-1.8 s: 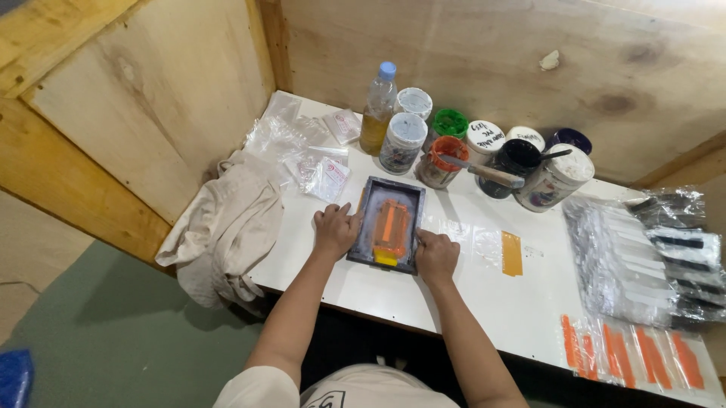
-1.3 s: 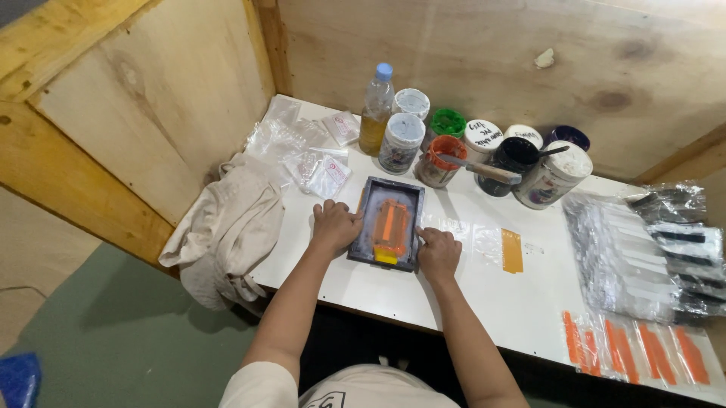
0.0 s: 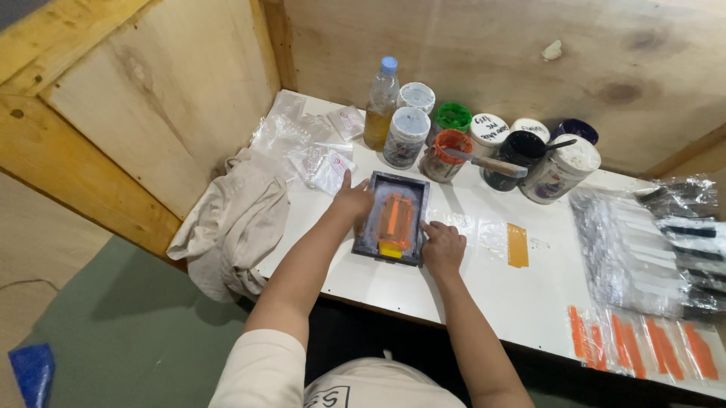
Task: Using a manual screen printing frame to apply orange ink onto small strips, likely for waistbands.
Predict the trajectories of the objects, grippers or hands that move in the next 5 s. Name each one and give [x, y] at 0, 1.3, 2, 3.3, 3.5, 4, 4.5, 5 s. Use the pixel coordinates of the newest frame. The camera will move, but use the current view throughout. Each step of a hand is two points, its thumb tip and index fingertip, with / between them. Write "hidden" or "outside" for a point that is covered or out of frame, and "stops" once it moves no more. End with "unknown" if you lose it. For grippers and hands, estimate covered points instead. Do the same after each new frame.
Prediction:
small yellow squeegee: [390, 249] [388, 239] [387, 240] [398, 205] [397, 200] [397, 201] [390, 227] [400, 203]
right hand: [434, 237]/[424, 228] [393, 237]/[393, 235] [394, 243]/[393, 241] [406, 206]/[405, 199] [406, 201]/[405, 195] [405, 200]/[403, 197] [400, 234]/[400, 240] [410, 206]/[411, 205]

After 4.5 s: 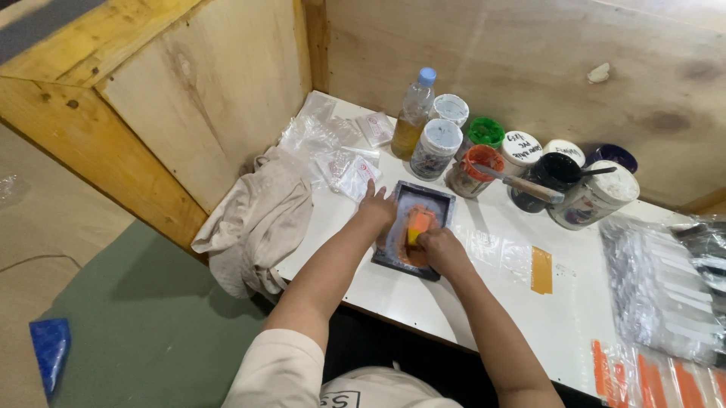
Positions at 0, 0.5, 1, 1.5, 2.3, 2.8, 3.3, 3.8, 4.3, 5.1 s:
small yellow squeegee: [413, 237] [424, 213] [421, 211] [406, 251] [414, 251] [414, 229] [411, 247] [420, 218] [414, 250] [417, 215]
right hand: [422, 245]/[422, 251] [435, 218]/[435, 216] [429, 215]/[428, 215] [414, 260]/[409, 257] [429, 262]/[423, 262] [424, 231]/[423, 228] [423, 249]/[425, 246] [432, 228]/[431, 228] [427, 253]/[422, 248] [426, 223]/[423, 222]

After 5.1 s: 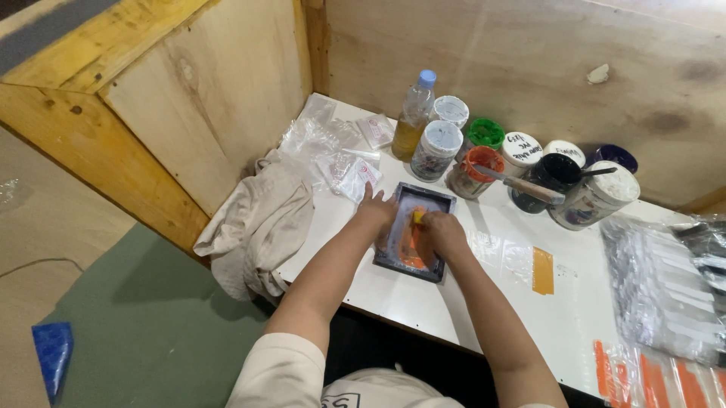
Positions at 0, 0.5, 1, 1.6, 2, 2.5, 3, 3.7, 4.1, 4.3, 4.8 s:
small yellow squeegee: [417, 216] [419, 227] [421, 212] [409, 251] [424, 210] [420, 211] [409, 253] [424, 207] [421, 213] [417, 221] [420, 229]
right hand: [427, 224]/[423, 223] [427, 233]/[426, 224] [431, 214]/[429, 217] [413, 263]/[413, 256] [433, 211]/[429, 208] [432, 213]/[430, 213] [420, 261]/[417, 256] [434, 209]/[430, 206] [432, 214]/[429, 215] [427, 229]/[423, 229] [429, 235]/[427, 228]

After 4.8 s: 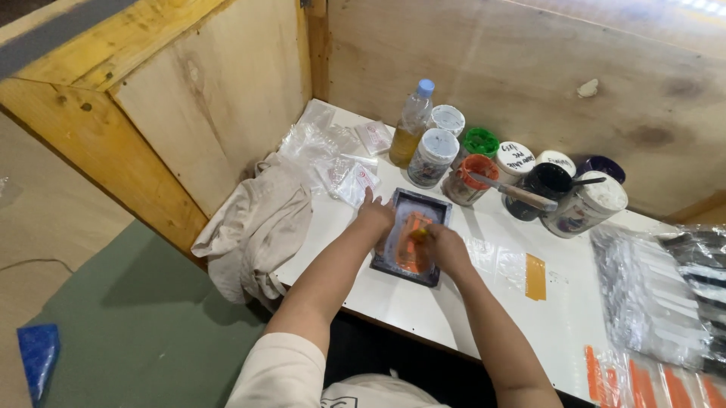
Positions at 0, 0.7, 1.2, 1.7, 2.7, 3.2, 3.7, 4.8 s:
small yellow squeegee: [417, 233] [416, 217] [405, 252] [403, 258] [418, 217] [404, 256] [421, 215] [409, 256]
right hand: [426, 239]/[424, 233] [426, 221]/[422, 222] [415, 261]/[409, 257] [411, 268]/[408, 264] [429, 219]/[424, 218] [413, 266]/[409, 260] [431, 220]/[428, 214] [415, 266]/[411, 260]

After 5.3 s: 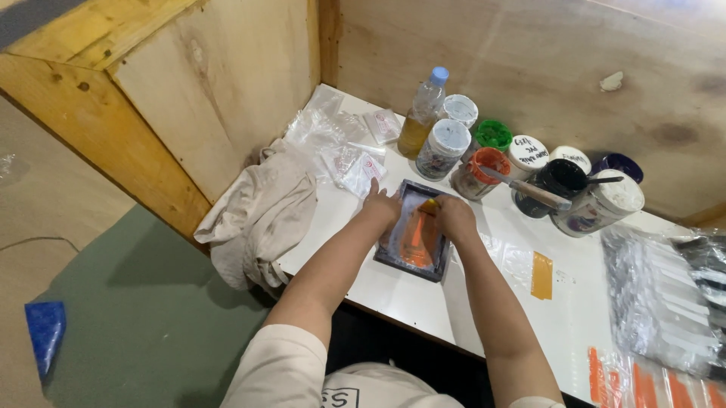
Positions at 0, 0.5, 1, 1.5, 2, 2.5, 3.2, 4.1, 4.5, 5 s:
small yellow squeegee: [428, 206] [421, 217] [415, 246] [432, 212] [423, 234] [423, 243] [429, 212] [426, 249] [435, 253] [435, 253]
left hand: [379, 226]/[401, 201] [376, 226]/[400, 202] [373, 228]/[400, 202] [375, 227]/[401, 201] [374, 226]/[400, 202] [375, 225]/[401, 201] [375, 231]/[402, 202] [379, 227]/[403, 202] [384, 245]/[403, 200] [391, 241]/[399, 194]
right hand: [437, 209]/[433, 204] [431, 224]/[425, 224] [423, 247]/[423, 239] [434, 212]/[431, 211] [430, 241]/[420, 237] [423, 245]/[422, 245] [437, 218]/[428, 216] [419, 258]/[417, 251] [423, 262]/[427, 253] [464, 250]/[470, 235]

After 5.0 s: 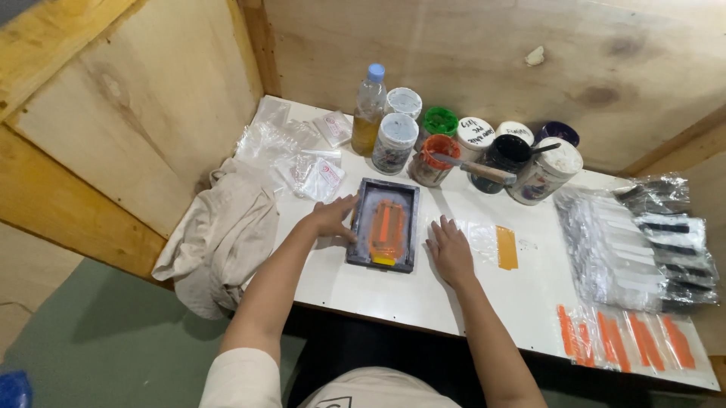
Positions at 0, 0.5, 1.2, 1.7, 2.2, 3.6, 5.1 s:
black screen printing frame: [385, 224] [385, 226] [384, 226] [386, 225] [386, 224] [351, 217] [421, 233]
left hand: [358, 243]/[359, 196] [364, 213]/[353, 212] [365, 213]/[356, 205] [363, 213]/[355, 206] [363, 213]/[356, 207] [326, 206]/[321, 205] [400, 278]/[390, 247]
right hand: [430, 238]/[433, 222] [427, 242]/[428, 227] [426, 244]/[427, 230] [428, 244]/[428, 231] [429, 244]/[428, 230] [439, 242]/[443, 227] [443, 258]/[449, 247]

